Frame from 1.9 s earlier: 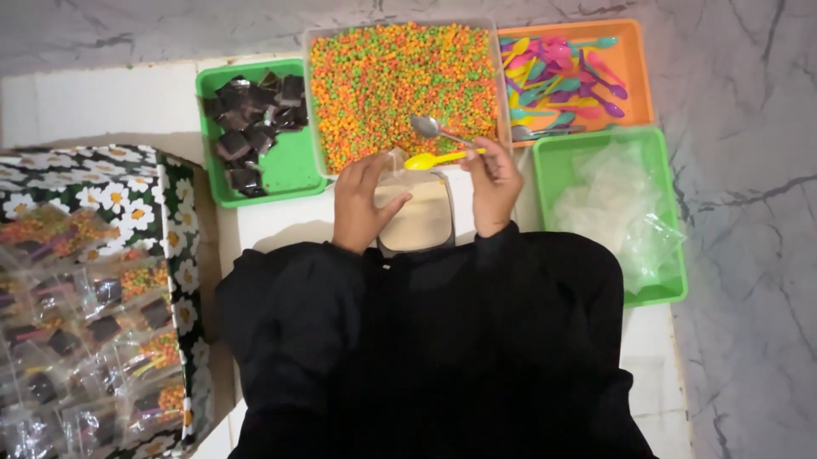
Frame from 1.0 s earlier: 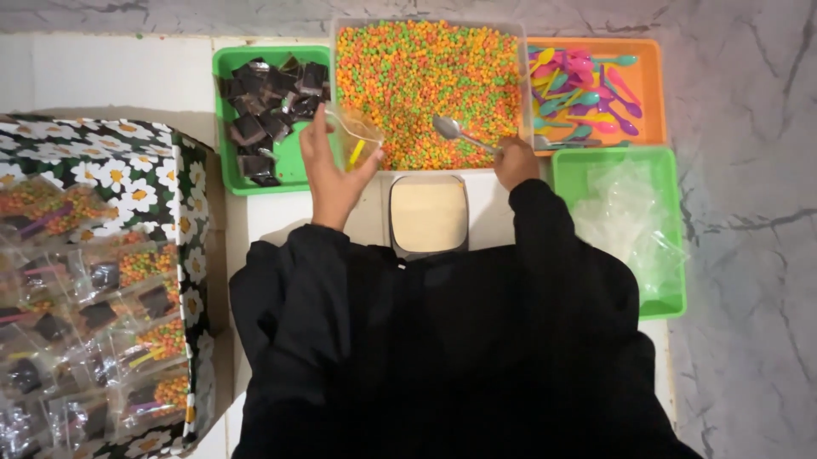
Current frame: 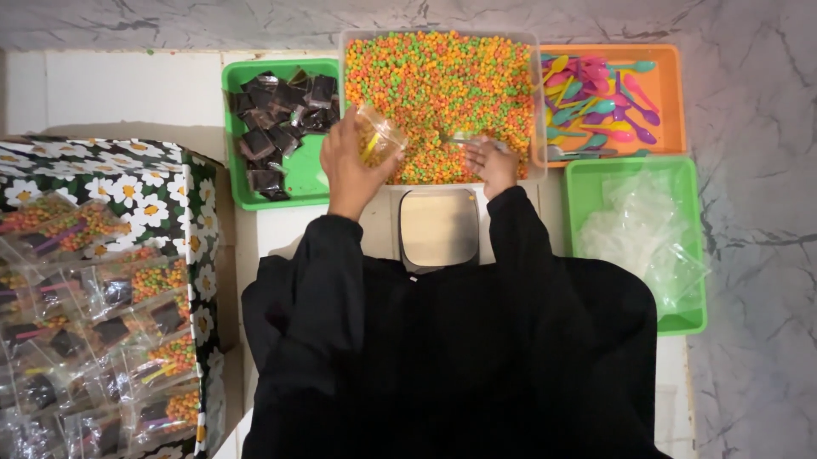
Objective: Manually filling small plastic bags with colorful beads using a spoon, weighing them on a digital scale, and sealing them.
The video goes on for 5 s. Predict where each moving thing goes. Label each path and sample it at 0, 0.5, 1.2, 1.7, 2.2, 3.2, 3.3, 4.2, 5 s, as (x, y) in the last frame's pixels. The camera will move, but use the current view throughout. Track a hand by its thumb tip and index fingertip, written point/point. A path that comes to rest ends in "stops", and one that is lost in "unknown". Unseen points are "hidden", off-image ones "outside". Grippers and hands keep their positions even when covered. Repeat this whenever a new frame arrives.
metal spoon: (465, 142) (474, 123) (461, 110) (489, 145) (475, 138) (461, 115) (483, 115) (481, 135) (461, 135)
yellow plastic spoon: (370, 147) (393, 140) (400, 129) (395, 130) (395, 140) hidden hidden hidden hidden
small clear plastic bag: (378, 138) (394, 135) (398, 126) (399, 123) (398, 135) (398, 129) (399, 124) (404, 142) (411, 138)
left hand: (403, 158)/(357, 105) (408, 158)/(395, 115) (421, 147)/(388, 100) (420, 147)/(384, 99) (416, 158)/(390, 115) (416, 152)/(382, 106) (418, 144)/(380, 101) (419, 168)/(393, 122) (423, 163)/(398, 115)
right hand: (483, 138)/(480, 137) (520, 121)/(510, 123) (503, 105)/(491, 102) (502, 148)/(502, 144) (513, 138)/(509, 136) (499, 121)/(492, 112) (517, 124)/(511, 118) (518, 138)/(512, 137) (495, 133)/(489, 131)

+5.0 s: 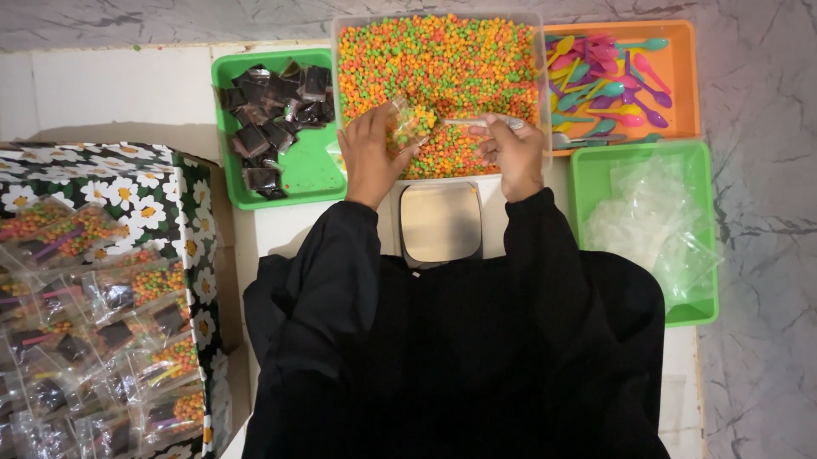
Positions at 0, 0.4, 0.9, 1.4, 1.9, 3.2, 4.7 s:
metal spoon: (457, 122) (451, 113) (492, 110) (482, 126) (465, 129) (451, 103) (451, 103)
small clear plastic bag: (405, 128) (401, 117) (376, 105) (394, 120) (402, 129) (423, 188) (420, 157)
left hand: (419, 152)/(390, 103) (422, 142)/(382, 92) (401, 125)/(348, 84) (417, 143)/(374, 95) (423, 155)/(390, 102) (416, 207)/(411, 189) (434, 256)/(413, 241)
right hand: (493, 119)/(486, 117) (477, 118)/(469, 110) (513, 121)/(512, 108) (515, 139)/(513, 132) (502, 133)/(496, 128) (437, 216)/(442, 193) (468, 187)/(473, 179)

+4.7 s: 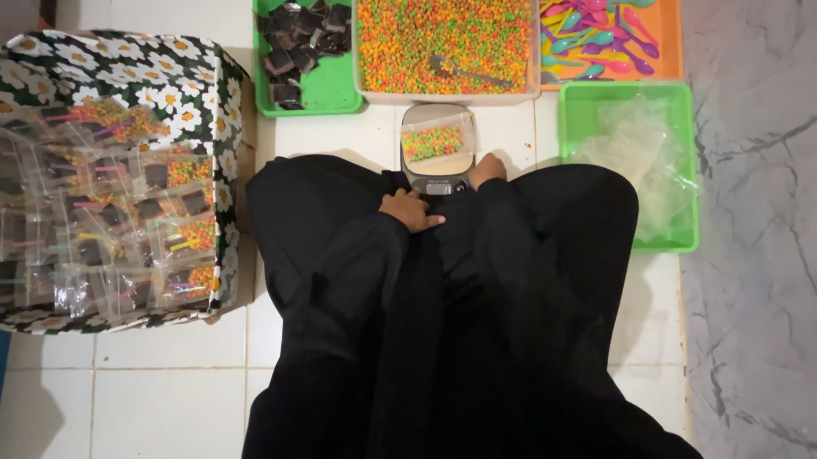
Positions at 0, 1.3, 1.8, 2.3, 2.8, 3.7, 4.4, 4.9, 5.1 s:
small clear plastic bag: (435, 142) (433, 146) (392, 126) (320, 121) (244, 128) (291, 100) (375, 146) (379, 184) (377, 203)
dark chocolate packet: hidden hidden hidden hidden hidden (364, 98) (390, 123) (386, 180) (376, 200)
left hand: (443, 217)/(425, 209) (342, 140)/(332, 133) (346, 152)/(332, 126) (336, 137)/(289, 106) (267, 123)/(192, 124) (308, 115)/(253, 84) (394, 159)/(351, 112) (401, 204)/(355, 156) (402, 220)/(345, 172)
right hand: (479, 169)/(484, 164) (472, 155)/(473, 149) (424, 131)/(421, 126) (354, 125)/(349, 112) (314, 130)/(301, 119) (365, 106)/(363, 86) (394, 119)/(401, 111) (392, 168)/(391, 167) (377, 200)/(388, 167)

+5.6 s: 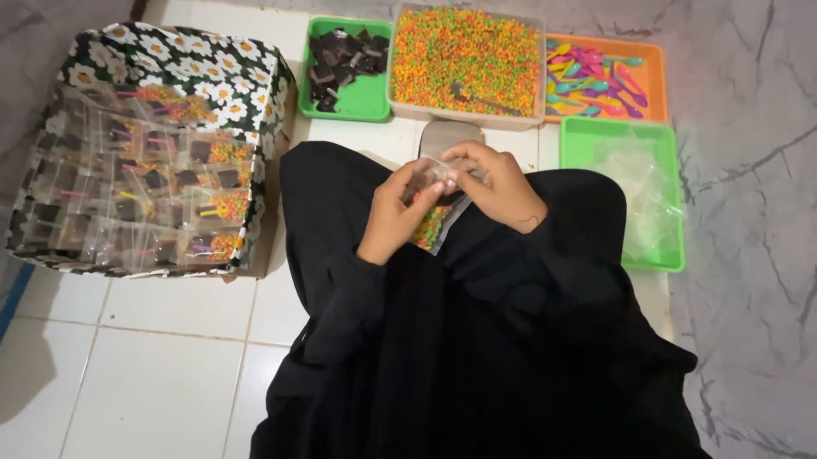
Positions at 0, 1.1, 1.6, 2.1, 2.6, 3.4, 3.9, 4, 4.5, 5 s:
small clear plastic bag: (434, 209) (443, 207) (447, 207) (443, 187) (393, 152) (186, 121) (180, 129) (182, 131) (182, 131) hidden
dark chocolate packet: (435, 189) (449, 194) (453, 195) (446, 172) (394, 134) (173, 113) (172, 126) (167, 129) (167, 129) hidden
left hand: (442, 193)/(431, 166) (443, 183)/(441, 175) (446, 179)/(443, 175) (443, 166)/(442, 162) (387, 139)/(388, 134) (167, 132)/(152, 123) (241, 141)/(220, 123) (235, 147)/(207, 123) (254, 98)/(233, 79) (375, 186)/(364, 174)
right hand: (451, 175)/(441, 158) (465, 178)/(465, 176) (457, 182)/(462, 176) (463, 168)/(464, 164) (472, 149)/(468, 142) (494, 186)/(493, 182) (488, 186)/(490, 182) (488, 186)/(488, 182) (490, 190)/(491, 185) (543, 183)/(552, 178)

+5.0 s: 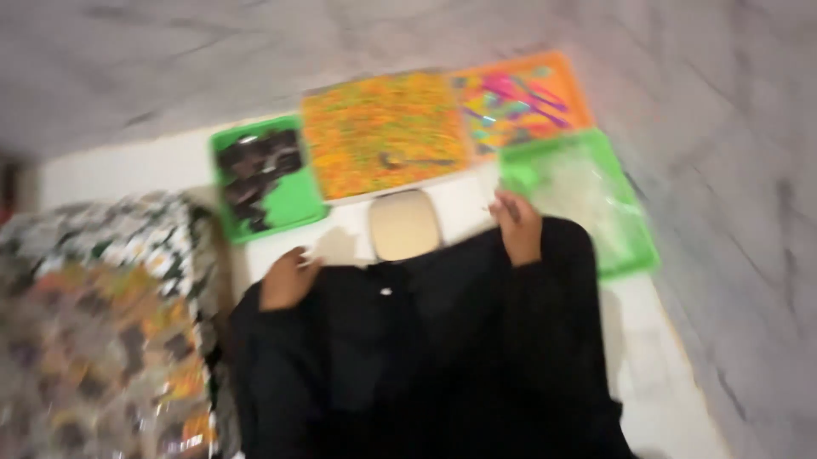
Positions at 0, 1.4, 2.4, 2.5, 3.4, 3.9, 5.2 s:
small clear plastic bag: hidden (618, 215) (436, 209) (447, 215) (459, 220) (458, 220) (393, 196)
left hand: (322, 263)/(306, 251) (306, 256)/(289, 248) (425, 226)/(420, 227) (439, 232)/(431, 234) (454, 234)/(448, 239) (459, 254)/(453, 197) (408, 215)/(381, 170)
right hand: (490, 205)/(496, 197) (592, 219)/(594, 212) (449, 225)/(454, 198) (435, 231)/(442, 203) (470, 221)/(460, 205) (475, 221)/(466, 204) (465, 154)/(476, 149)

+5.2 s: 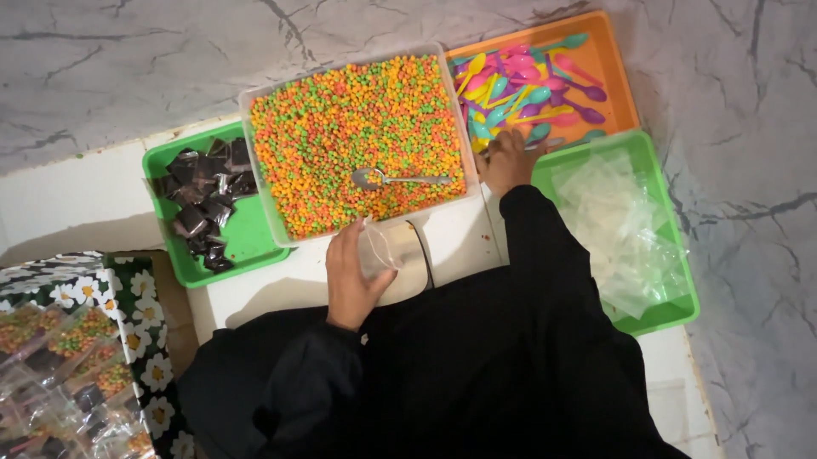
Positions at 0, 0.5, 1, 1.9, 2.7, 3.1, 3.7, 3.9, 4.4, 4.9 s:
metal spoon: (396, 180) (396, 180) (396, 180) (396, 180) (426, 159) (422, 163) (460, 139) (436, 160) (421, 151) (390, 159)
small clear plastic bag: (377, 249) (378, 248) (375, 245) (389, 277) (309, 231) (306, 228) (309, 216) (302, 197) (319, 187) (338, 184)
teal plastic spoon: hidden hidden (440, 214) (393, 290) (312, 249) (310, 249) (313, 229) (299, 207) hidden hidden
left hand: (396, 267)/(361, 219) (398, 268)/(359, 218) (403, 265)/(363, 219) (413, 296)/(375, 245) (347, 244)/(290, 211) (343, 240)/(284, 205) (343, 223)/(286, 193) (330, 202)/(283, 173) (344, 204)/(304, 163) (359, 202)/(326, 160)
right hand: (477, 155)/(491, 146) (481, 157)/(495, 143) (467, 215)/(455, 205) (399, 278)/(397, 264) (458, 166)/(465, 161) (457, 174)/(463, 170) (484, 126)/(476, 138) (462, 151)/(463, 151) (466, 140)/(465, 141) (434, 136)/(433, 138)

